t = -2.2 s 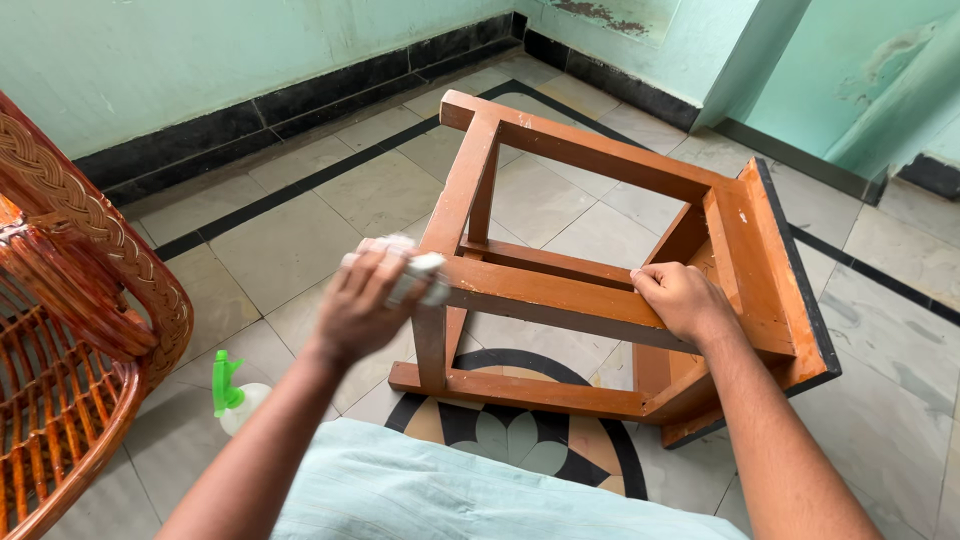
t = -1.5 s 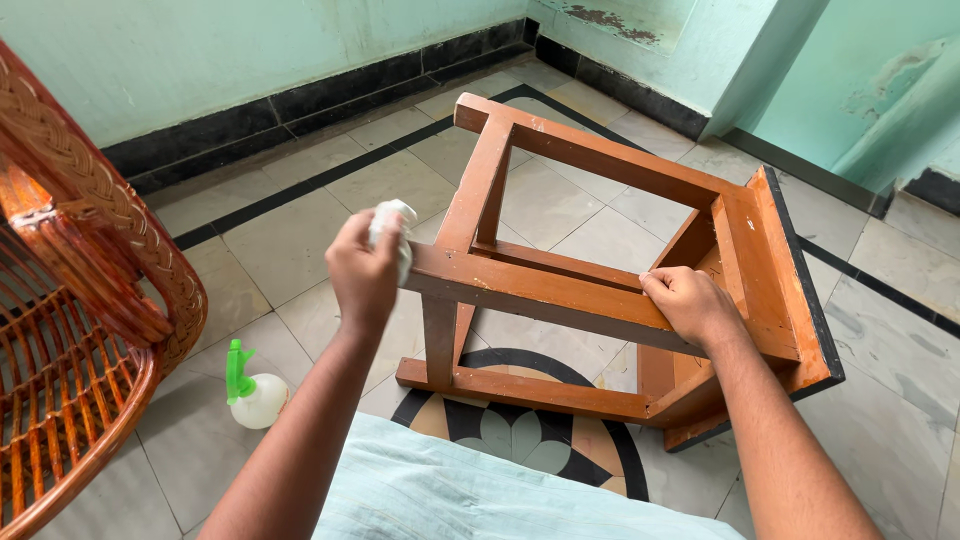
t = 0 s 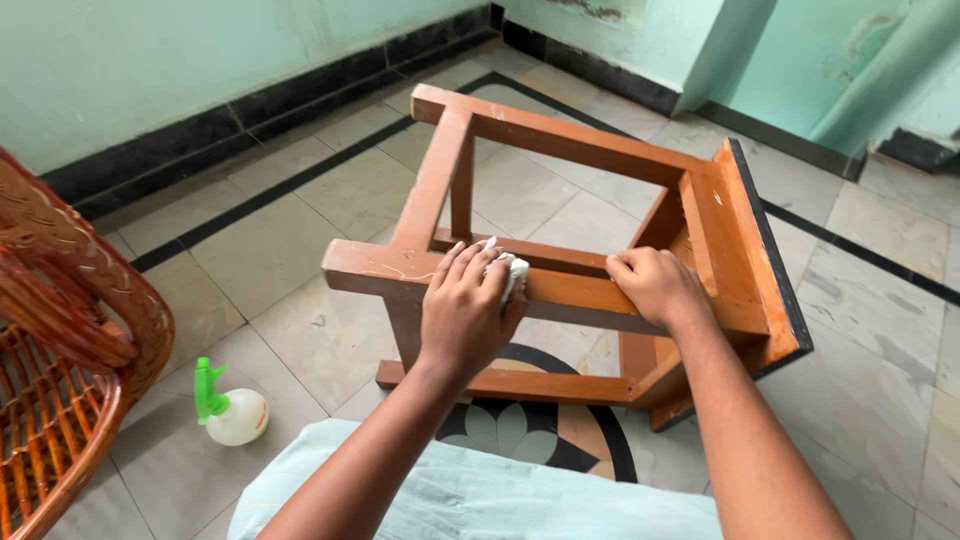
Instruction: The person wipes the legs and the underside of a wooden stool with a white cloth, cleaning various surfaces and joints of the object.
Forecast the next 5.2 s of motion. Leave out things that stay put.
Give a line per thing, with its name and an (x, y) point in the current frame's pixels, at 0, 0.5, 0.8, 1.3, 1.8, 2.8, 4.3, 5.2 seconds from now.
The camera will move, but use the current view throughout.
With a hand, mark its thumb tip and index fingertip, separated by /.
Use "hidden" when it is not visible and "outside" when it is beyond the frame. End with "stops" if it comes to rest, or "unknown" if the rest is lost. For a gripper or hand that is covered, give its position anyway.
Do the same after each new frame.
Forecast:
white cloth: (502, 272) (574, 286) (492, 286) (449, 270) (486, 275) (478, 281) (446, 96) (429, 161)
left hand: (526, 286)/(511, 261) (574, 316)/(573, 281) (484, 310)/(504, 280) (457, 260)/(452, 210) (512, 305)/(538, 283) (477, 306)/(504, 270) (419, 190)/(390, 140) (467, 204)/(390, 138)
right hand: (615, 261)/(626, 292) (613, 260)/(613, 279) (614, 261)/(622, 293) (614, 262)/(618, 285) (616, 261)/(621, 290) (616, 261)/(629, 296) (457, 101)/(456, 87) (448, 155)/(434, 144)

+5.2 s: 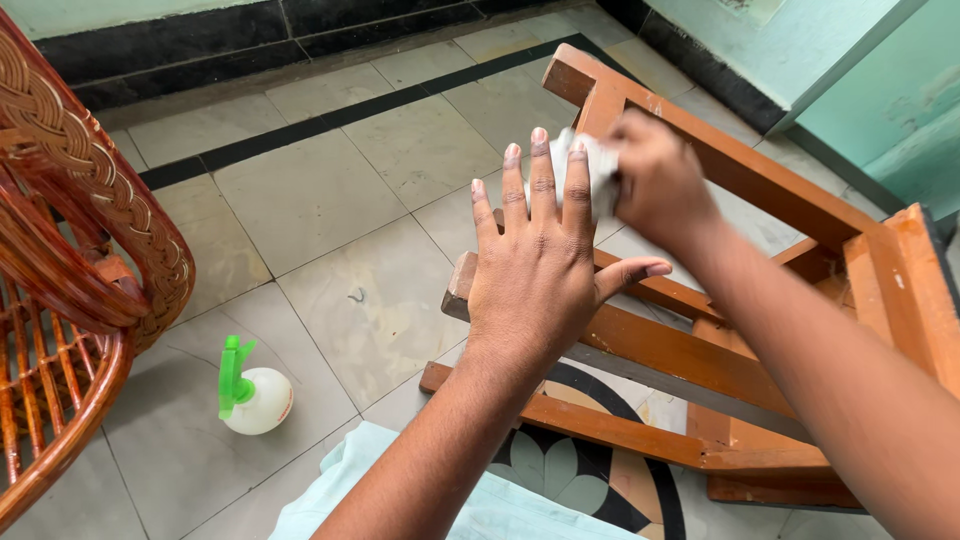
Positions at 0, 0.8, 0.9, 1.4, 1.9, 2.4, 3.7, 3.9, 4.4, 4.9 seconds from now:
white cloth: (579, 172) (629, 181) (621, 233) (585, 130) (624, 180) (539, 108) (868, 361) (825, 278) (848, 263) (938, 416)
left hand: (664, 269)/(571, 145) (618, 248)/(562, 160) (635, 248)/(564, 158) (658, 263)/(569, 166) (661, 268)/(563, 150) (664, 278)/(562, 129) (695, 309)/(686, 213) (697, 319)/(686, 219) (705, 315)/(668, 219) (712, 311)/(670, 221)
right hand: (607, 170)/(594, 153) (632, 218)/(619, 202) (615, 262)/(601, 260) (606, 135)/(586, 130) (624, 169)/(608, 179) (553, 160)/(555, 148) (875, 387)/(867, 353) (848, 299)/(839, 272) (854, 284)/(866, 254) (959, 451)/(950, 418)

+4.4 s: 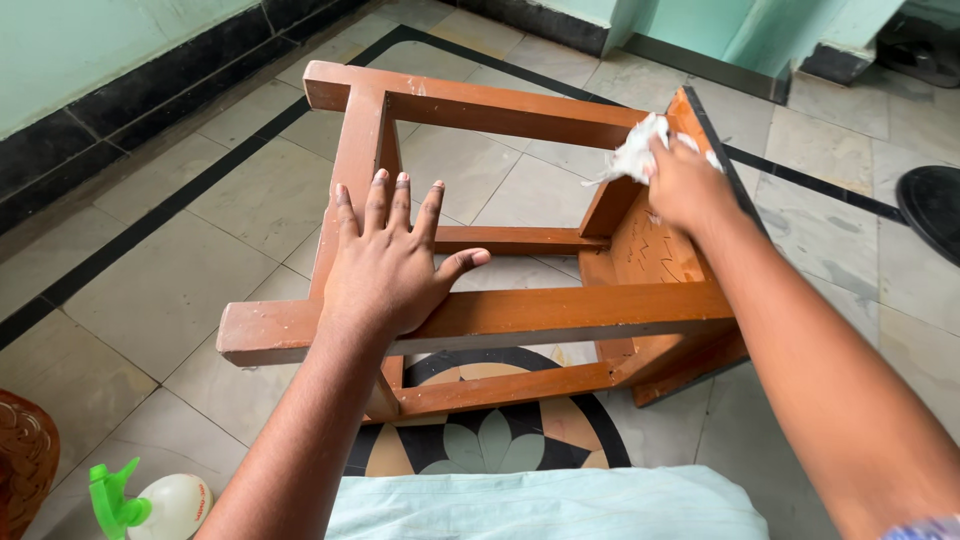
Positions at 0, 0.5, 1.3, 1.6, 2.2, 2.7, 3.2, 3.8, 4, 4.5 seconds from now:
white cloth: (642, 152) (692, 263) (619, 324) (625, 321) (601, 317) (599, 319) (650, 300) (654, 335) (640, 310) (638, 309)
left hand: (486, 257)/(435, 183) (486, 252)/(434, 184) (485, 244)/(429, 197) (487, 246)/(430, 201) stops
right hand: (651, 169)/(654, 138) (710, 287)/(706, 260) (654, 370)/(625, 293) (658, 377)/(623, 261) (639, 351)/(607, 288) (636, 346)/(612, 301) (672, 343)/(661, 277) (677, 347)/(625, 321) (647, 316)/(631, 276) (646, 321)/(639, 284)

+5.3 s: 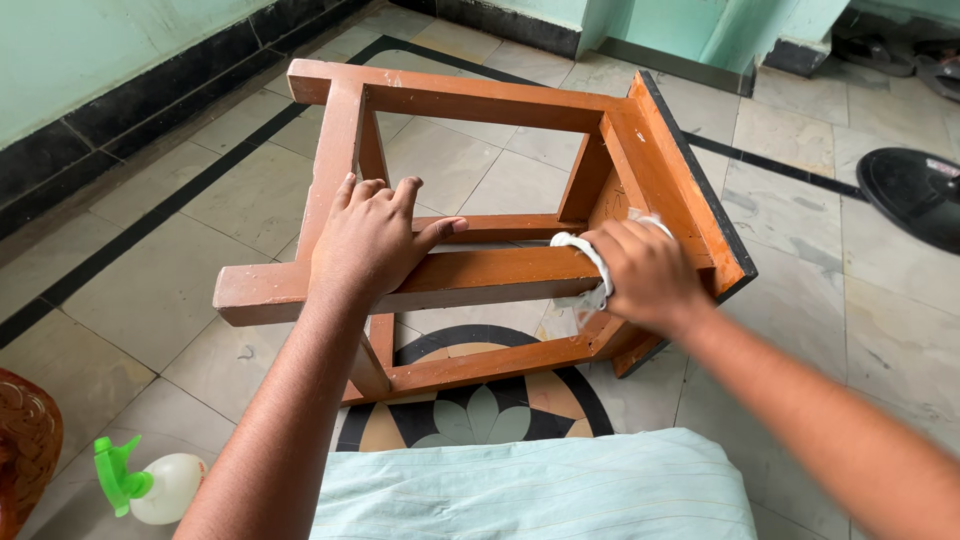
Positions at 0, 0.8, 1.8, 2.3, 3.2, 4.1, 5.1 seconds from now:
white cloth: (597, 270) (613, 301) (609, 289) (583, 284) (549, 302) (535, 279) (507, 281)
left hand: (464, 225)/(410, 183) (470, 223)/(403, 178) (407, 265)/(371, 193) stops
right hand: (603, 274)/(584, 239) (595, 312)/(559, 281) (574, 310)/(548, 285) (577, 300)/(534, 217) (558, 310)/(538, 277) (537, 294)/(517, 245) (518, 281)/(490, 239)

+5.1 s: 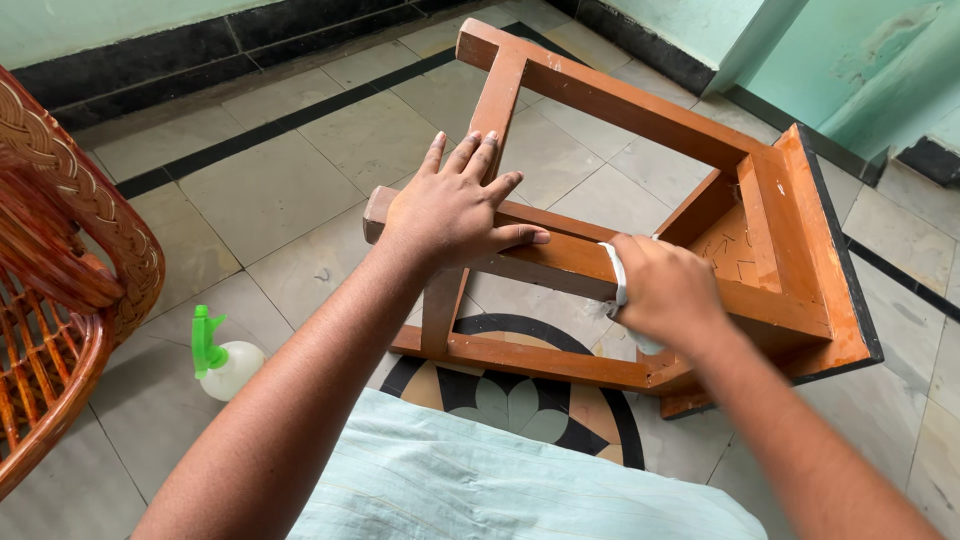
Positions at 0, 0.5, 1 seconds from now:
white cloth: (619, 289) (623, 313) (598, 261)
right hand: (630, 293)/(616, 244) (610, 316)/(596, 267) (569, 321)/(589, 232)

